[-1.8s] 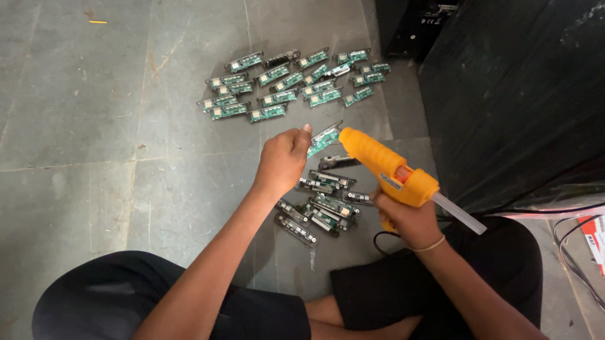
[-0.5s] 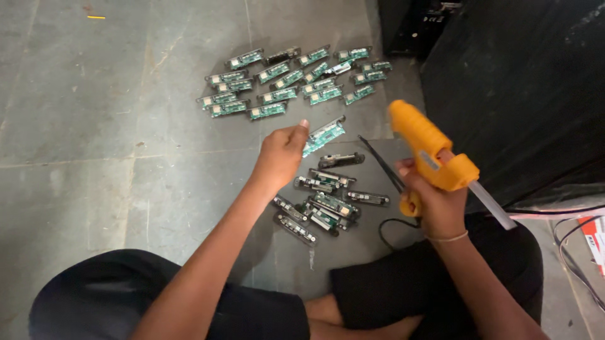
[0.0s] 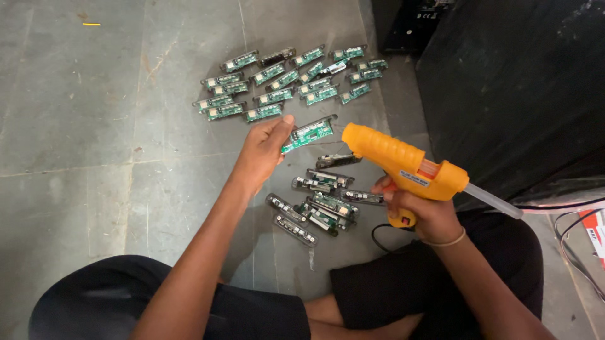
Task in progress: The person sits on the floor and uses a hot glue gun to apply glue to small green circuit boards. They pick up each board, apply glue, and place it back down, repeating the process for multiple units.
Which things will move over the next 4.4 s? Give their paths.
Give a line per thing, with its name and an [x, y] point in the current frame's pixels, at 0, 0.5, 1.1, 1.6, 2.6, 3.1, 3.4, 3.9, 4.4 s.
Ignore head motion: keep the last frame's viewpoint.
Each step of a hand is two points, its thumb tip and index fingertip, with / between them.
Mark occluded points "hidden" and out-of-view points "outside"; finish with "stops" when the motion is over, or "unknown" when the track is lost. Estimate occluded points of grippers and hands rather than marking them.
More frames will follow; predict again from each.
yellow hot glue gun: [406, 165] [409, 163] [407, 166] [407, 166] [410, 163] [409, 162] [416, 156] [446, 146] [375, 180]
green circuit board module: [308, 134] [310, 136] [306, 132] [303, 128] [313, 128] [314, 127] [317, 128] [306, 120] [291, 110]
left hand: [289, 118]/[286, 145] [292, 118]/[287, 145] [285, 113]/[291, 140] [283, 110]/[285, 139] [292, 115]/[295, 148] [292, 114]/[295, 148] [294, 115]/[297, 150] [290, 113]/[304, 140] [286, 112]/[295, 122]
right hand: [389, 198]/[386, 183] [394, 195]/[389, 186] [393, 200]/[387, 186] [392, 200]/[387, 188] [394, 196]/[388, 182] [395, 195]/[389, 182] [398, 187]/[396, 168] [410, 165]/[419, 149] [360, 208]/[357, 189]

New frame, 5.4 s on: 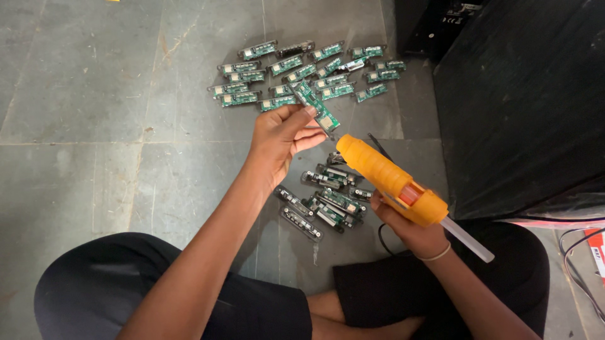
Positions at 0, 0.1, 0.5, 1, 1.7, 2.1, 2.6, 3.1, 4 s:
yellow hot glue gun: [392, 181] [395, 181] [392, 182] [397, 181] stops
right hand: [374, 206]/[377, 198] [375, 205]/[379, 196] [375, 208]/[381, 199] [377, 203]/[382, 196] [390, 210]/[388, 204] [387, 211]/[386, 207] [386, 212]/[387, 212] [387, 212]/[391, 214] [385, 212]/[383, 205]

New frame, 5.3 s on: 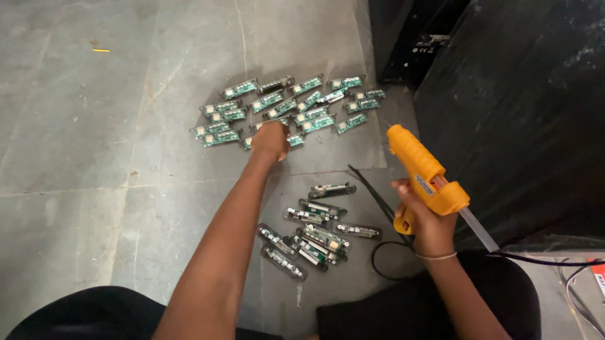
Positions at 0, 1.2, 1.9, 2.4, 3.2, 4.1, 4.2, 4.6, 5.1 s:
yellow hot glue gun: [425, 172] [418, 180] [421, 181] [417, 181] [416, 183] [377, 211] stops
green circuit board module: [333, 190] [333, 191] [329, 188] [325, 164] [331, 154] [316, 165] [318, 163] [324, 165] [324, 167]
left hand: [283, 144]/[288, 134] [294, 203]/[307, 196] [316, 186]/[322, 182] [312, 158]/[311, 147] [307, 152]/[308, 141] [294, 176]/[301, 164] [296, 176]/[305, 164] [301, 177]/[307, 163] [306, 180]/[309, 164]
right hand: [402, 187]/[411, 174] [397, 199]/[407, 182] [400, 200]/[407, 184] [398, 200]/[401, 184] [395, 203]/[396, 186] [359, 238]/[358, 220] [357, 239]/[355, 224] [356, 237]/[356, 227] [357, 237]/[357, 232]

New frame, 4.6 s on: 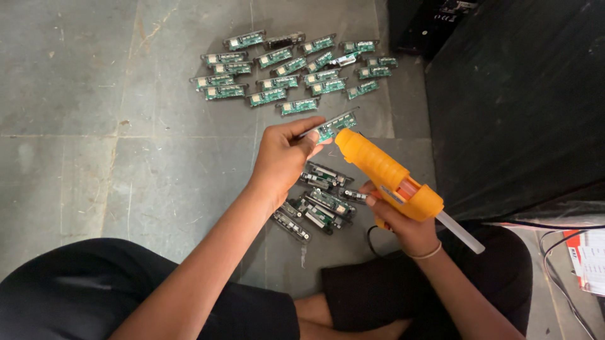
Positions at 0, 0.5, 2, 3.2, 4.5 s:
yellow hot glue gun: [389, 177] [390, 176] [402, 170] [387, 180] [407, 170]
right hand: [370, 199]/[370, 190] [372, 200]/[371, 194] [385, 198]/[385, 192] [368, 204]/[374, 205] [386, 195]/[389, 195]

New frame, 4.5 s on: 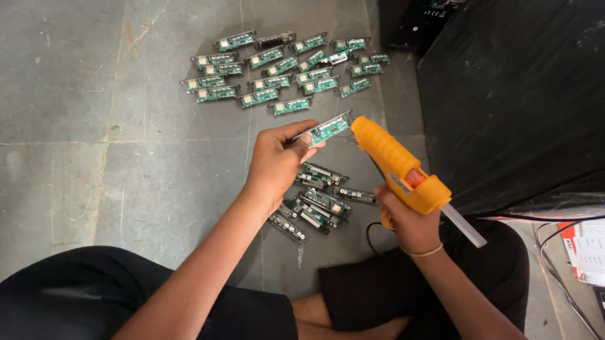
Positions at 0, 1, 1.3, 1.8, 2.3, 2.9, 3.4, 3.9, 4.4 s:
yellow hot glue gun: [400, 167] [423, 164] [423, 164] [421, 167] [423, 164] [419, 165] [413, 166] [432, 155] [439, 150]
green circuit board module: [324, 129] [323, 127] [320, 126] [316, 121] [321, 123] [321, 122] [320, 122] [322, 124] [309, 113]
left hand: [310, 136]/[320, 124] [297, 129]/[313, 121] [295, 129]/[310, 119] [290, 124]/[306, 115] [295, 126]/[308, 118] [295, 126]/[310, 121] [296, 126]/[309, 122] [296, 131]/[312, 129] [306, 134]/[318, 124]
right hand: [380, 193]/[383, 193] [402, 191]/[398, 182] [405, 192]/[398, 179] [406, 198]/[400, 188] [406, 194]/[401, 186] [399, 194]/[397, 186] [396, 196]/[394, 182] [408, 181]/[407, 173] [416, 179]/[410, 167]

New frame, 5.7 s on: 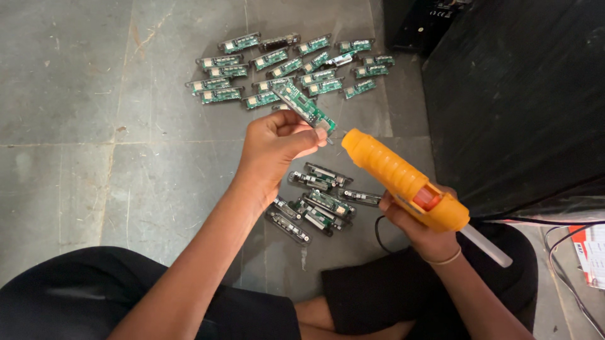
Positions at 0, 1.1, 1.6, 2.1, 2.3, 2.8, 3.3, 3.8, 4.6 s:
yellow hot glue gun: [405, 181] [414, 184] [416, 184] [430, 180] [459, 149] [480, 141] [469, 137] [441, 144] [444, 143]
green circuit board module: [304, 107] [300, 107] [305, 108] [312, 120] [280, 127] [211, 118] [219, 120] [227, 122] [227, 122]
green circuit board module: [328, 175] [328, 175] [328, 175] [328, 175] [328, 175] [328, 175] [328, 175] [336, 178] [337, 163]
left hand: [321, 135]/[315, 126] [313, 142]/[313, 124] [313, 144]/[316, 124] [312, 150]/[314, 139] [271, 140]/[274, 127] [197, 124]/[209, 111] [250, 123]/[253, 116] [320, 168]/[318, 162] [321, 164]/[331, 122]
right hand: [385, 207]/[388, 197] [396, 215]/[396, 209] [399, 214]/[396, 206] [406, 212]/[403, 185] [432, 167]/[450, 142] [460, 152]/[453, 144] [451, 149]/[435, 149] [425, 160]/[419, 147] [429, 163]/[419, 147]

